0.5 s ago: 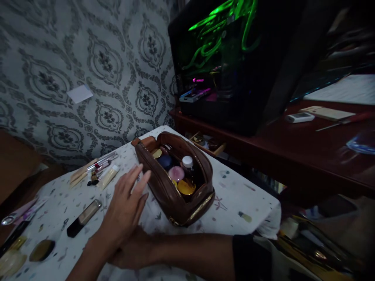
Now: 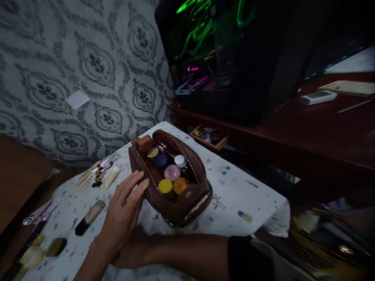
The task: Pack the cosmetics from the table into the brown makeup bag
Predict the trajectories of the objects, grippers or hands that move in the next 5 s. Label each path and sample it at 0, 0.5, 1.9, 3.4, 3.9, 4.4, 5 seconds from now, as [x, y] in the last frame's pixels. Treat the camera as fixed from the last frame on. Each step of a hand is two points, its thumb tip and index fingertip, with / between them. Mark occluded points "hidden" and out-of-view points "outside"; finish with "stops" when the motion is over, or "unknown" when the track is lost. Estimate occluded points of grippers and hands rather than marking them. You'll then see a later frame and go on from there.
foundation bottle with black cap: [90, 218] [90, 218] [119, 211] [172, 249] [155, 219] [141, 204] [130, 201]
left hand: [138, 194]/[148, 181] [130, 196]/[126, 174] [105, 223]/[105, 214] outside/[140, 258] [117, 249]/[129, 235] [91, 221]/[108, 218] [93, 216]/[75, 213]

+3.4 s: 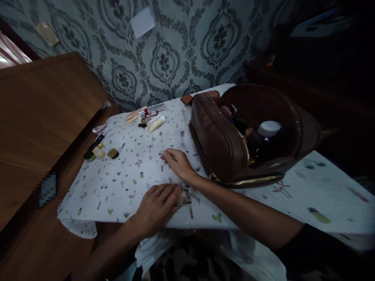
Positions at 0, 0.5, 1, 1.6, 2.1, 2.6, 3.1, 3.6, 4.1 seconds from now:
foundation bottle with black cap: [182, 197] [173, 173] [162, 158] [150, 151] [164, 148] [168, 147] [188, 148] [213, 119] [239, 64]
left hand: [178, 204]/[182, 189] [175, 174]/[180, 171] [153, 147]/[162, 152] [157, 143]/[141, 135] [168, 152]/[163, 148] [158, 144]/[167, 154] [174, 148]/[179, 156] [187, 127]/[189, 134] [212, 81]/[212, 99]
right hand: [162, 153]/[162, 161] [171, 138]/[159, 150] [173, 137]/[166, 150] [161, 148]/[161, 155] [162, 152]/[157, 147] [163, 148]/[164, 149] [181, 132]/[174, 139] [195, 115]/[191, 107] [223, 42]/[218, 59]

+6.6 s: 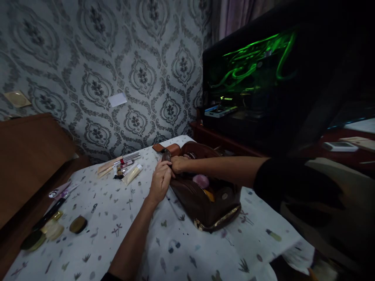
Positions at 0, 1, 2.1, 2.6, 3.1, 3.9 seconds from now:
foundation bottle with black cap: hidden [180, 151] [186, 155] [184, 155] [188, 154] [190, 157]
left hand: [169, 168]/[175, 180] [188, 161]/[182, 157] [186, 166]/[183, 166] [184, 165]/[182, 167] [185, 164]/[183, 162] [175, 167]/[180, 171]
right hand: [162, 159]/[164, 158] [181, 150]/[186, 143] [196, 130]/[191, 134] [187, 138]/[183, 138] [182, 151]/[184, 141] [186, 159]/[186, 148]

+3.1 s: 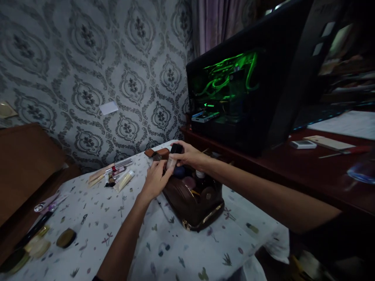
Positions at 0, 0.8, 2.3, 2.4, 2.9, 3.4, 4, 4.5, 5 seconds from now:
foundation bottle with black cap: [173, 158] [177, 160] [162, 159] [162, 160] hidden hidden [170, 159] hidden hidden
left hand: [171, 167]/[171, 165] [161, 171]/[167, 174] [161, 171]/[167, 174] [162, 171]/[169, 173] [163, 171]/[169, 172] [163, 171]/[169, 172] [168, 172]/[168, 169] [165, 175]/[166, 160] [149, 190]/[146, 177]
right hand: [168, 155]/[170, 146] [173, 163]/[173, 152] [159, 164]/[162, 161] [161, 165]/[162, 160] unknown

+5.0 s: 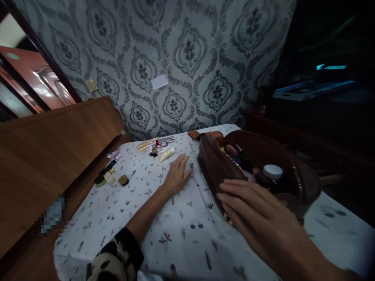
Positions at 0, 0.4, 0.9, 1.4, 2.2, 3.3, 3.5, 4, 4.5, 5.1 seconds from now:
black and gold lipstick: [153, 154] [153, 154] [150, 153] [151, 154] hidden [154, 168] [159, 171] [163, 177] stops
left hand: [190, 170]/[188, 157] [165, 160]/[163, 154] [153, 157]/[152, 154] [153, 156]/[150, 156] unknown
right hand: [228, 204]/[216, 198] [177, 204]/[175, 209] [171, 199]/[168, 198] [172, 201]/[170, 202] [173, 203]/[173, 206] [171, 197]/[168, 202] stops

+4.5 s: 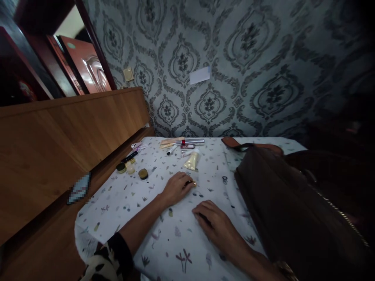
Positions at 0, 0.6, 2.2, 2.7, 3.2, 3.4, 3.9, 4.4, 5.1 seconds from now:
black and gold lipstick: [191, 183] [189, 186] [190, 187] [190, 187] [190, 187] [190, 187] [190, 187] [190, 187] [196, 192]
left hand: [194, 183]/[193, 183] [187, 177]/[186, 181] unknown
right hand: [198, 212]/[193, 218] [198, 213]/[192, 217] [194, 220]/[194, 220] stops

